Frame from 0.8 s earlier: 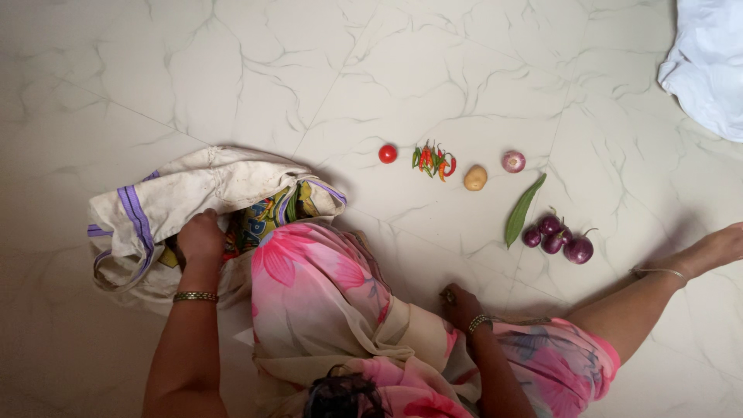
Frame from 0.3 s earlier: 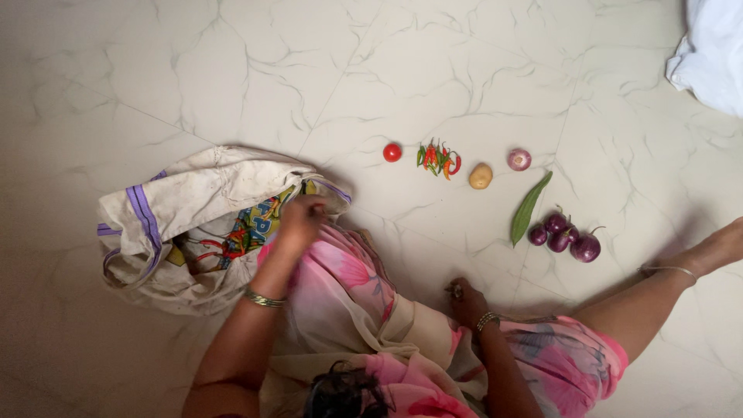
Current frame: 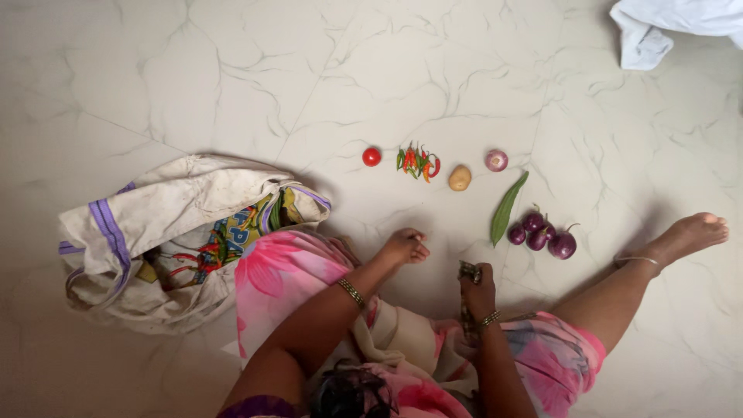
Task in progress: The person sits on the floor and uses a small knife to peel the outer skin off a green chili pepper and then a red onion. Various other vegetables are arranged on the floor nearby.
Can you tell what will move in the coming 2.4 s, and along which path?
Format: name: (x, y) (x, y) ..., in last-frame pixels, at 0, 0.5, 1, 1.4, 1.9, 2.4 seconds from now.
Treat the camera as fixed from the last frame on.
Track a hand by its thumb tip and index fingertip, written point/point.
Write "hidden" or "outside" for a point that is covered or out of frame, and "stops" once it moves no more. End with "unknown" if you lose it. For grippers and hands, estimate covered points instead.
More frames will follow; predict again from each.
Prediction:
bunch of mottled green pods: (469, 279) (437, 256) (441, 253) (441, 254) (435, 254) (447, 254)
left hand: (419, 239)/(425, 241) (433, 258)/(434, 259) (433, 256)/(437, 260) (432, 256)/(435, 253) stops
right hand: (460, 277)/(470, 272) (435, 251)/(441, 244) (437, 249)/(443, 241) (438, 251)/(442, 241) (440, 259)/(440, 243) (447, 258)/(449, 244)

